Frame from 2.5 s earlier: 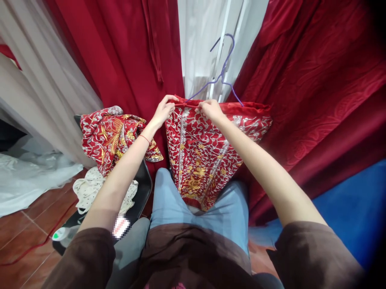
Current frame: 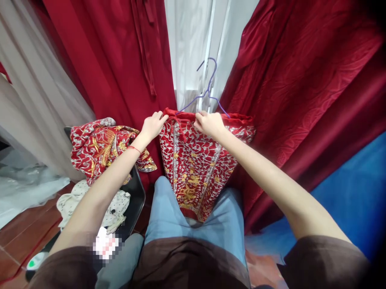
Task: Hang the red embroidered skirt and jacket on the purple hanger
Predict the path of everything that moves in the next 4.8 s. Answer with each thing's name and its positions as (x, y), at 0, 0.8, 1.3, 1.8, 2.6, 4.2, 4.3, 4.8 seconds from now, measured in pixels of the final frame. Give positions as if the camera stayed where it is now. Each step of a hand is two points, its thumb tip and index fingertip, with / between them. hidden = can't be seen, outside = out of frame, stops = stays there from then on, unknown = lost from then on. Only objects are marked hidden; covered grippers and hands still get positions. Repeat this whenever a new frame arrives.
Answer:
red embroidered skirt: (199, 161) (201, 161) (199, 163) (198, 160) (207, 151) stops
red and gold embroidered jacket: (106, 147) (106, 147) (106, 147) (99, 152) (162, 204) (239, 157) (248, 155) (189, 207)
left hand: (164, 121)/(167, 116) (166, 114)/(163, 110) (170, 116)/(168, 115) (151, 136)/(135, 120) (196, 187)/(192, 185) (211, 237)/(209, 219) (212, 222)/(214, 218) (167, 159)/(170, 161)
right hand: (197, 118)/(197, 117) (242, 117)/(240, 119) (233, 117)/(239, 108) (229, 123)/(233, 123) (175, 167)/(178, 169) (300, 94)/(316, 98) (323, 89)/(332, 99) (229, 184)/(235, 183)

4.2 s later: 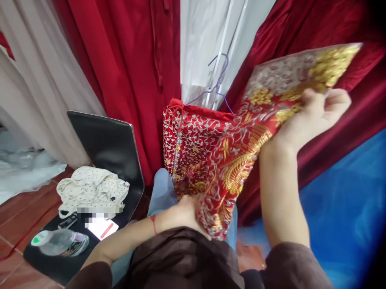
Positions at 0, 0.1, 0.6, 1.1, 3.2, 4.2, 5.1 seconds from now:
red and gold embroidered jacket: (247, 149) (255, 148) (197, 188) (176, 179) (167, 158) (175, 149) (202, 95)
left hand: (209, 225)/(208, 209) (210, 212)/(212, 209) (173, 150)/(175, 152) (163, 146)/(168, 146) (169, 127)/(168, 125) (175, 111)/(173, 112) (205, 106)/(197, 109)
right hand: (308, 95)/(322, 100) (330, 91)/(336, 102) (232, 176)/(236, 176) (178, 188)/(183, 170) unknown

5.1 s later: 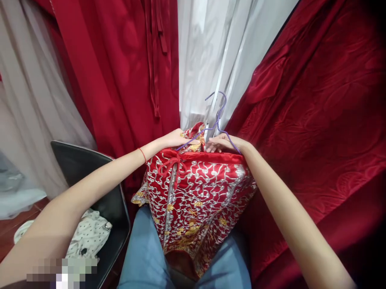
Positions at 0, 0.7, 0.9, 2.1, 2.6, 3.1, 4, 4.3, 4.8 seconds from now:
red embroidered skirt: (194, 201) (194, 201) (194, 201) (194, 201) (196, 216) (194, 215) (193, 219) (194, 219) (197, 221)
red and gold embroidered jacket: (192, 140) (198, 143) (195, 141) (146, 147) (162, 158) (159, 157) (154, 165) (153, 164) (156, 168)
left hand: (200, 144)/(191, 144) (180, 150)/(178, 150) (171, 138)/(173, 135) (130, 128)/(132, 131) (163, 172)/(168, 164) (147, 174)/(145, 176) (147, 202)/(138, 206) (158, 193)/(149, 189) (157, 206)/(154, 204)
right hand: (205, 141)/(204, 149) (211, 149)/(216, 151) (212, 145)/(216, 148) (218, 142)/(223, 148) (225, 146)/(230, 157) (216, 145)/(222, 153) stops

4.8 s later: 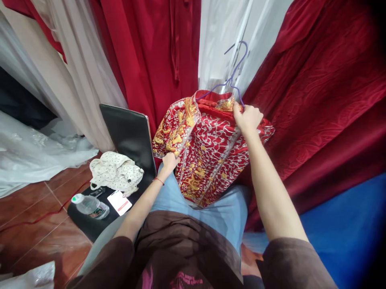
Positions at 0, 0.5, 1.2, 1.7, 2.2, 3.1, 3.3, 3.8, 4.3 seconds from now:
red embroidered skirt: (211, 157) (216, 154) (210, 153) (217, 158) (221, 156) stops
red and gold embroidered jacket: (178, 127) (180, 131) (181, 121) (180, 125) (183, 125) (185, 126) (185, 127) (190, 123) (192, 123)
left hand: (179, 158)/(175, 158) (190, 167)/(184, 166) (190, 106)/(189, 103) (233, 104)/(228, 92) (241, 97)/(237, 105) (247, 96)/(247, 104) (247, 100)/(247, 109) (241, 99)/(237, 114) (261, 99)/(262, 89)
right hand: (235, 103)/(240, 111) (235, 103)/(240, 111) (234, 103)/(237, 112) (239, 96)/(235, 110) unknown

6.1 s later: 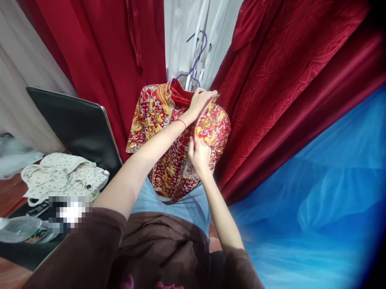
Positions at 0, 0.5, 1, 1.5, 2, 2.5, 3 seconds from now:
red and gold embroidered jacket: (181, 120) (194, 128) (186, 110) (187, 131) (185, 125) (183, 118) (188, 122)
right hand: (192, 139)/(189, 143) (192, 140)/(197, 140) (224, 100)/(223, 106) (182, 109)/(182, 108) (194, 114)/(196, 113) (187, 108)/(185, 107) (186, 152)/(185, 149)

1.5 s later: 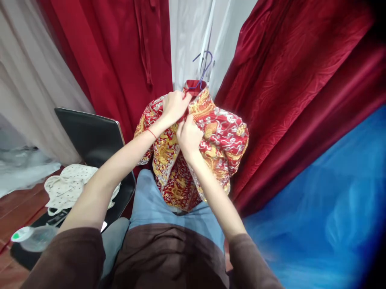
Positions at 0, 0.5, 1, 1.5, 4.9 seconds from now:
red and gold embroidered jacket: (196, 140) (193, 134) (191, 128) (196, 131) (200, 141)
left hand: (186, 93)/(181, 103) (184, 129)/(178, 131) (194, 131)/(190, 136) (184, 155)/(181, 157) (164, 169)/(169, 169)
right hand: (191, 121)/(191, 120) (202, 124)/(204, 122) (195, 119)/(193, 118) (196, 160)/(195, 157) (205, 140)/(220, 128)

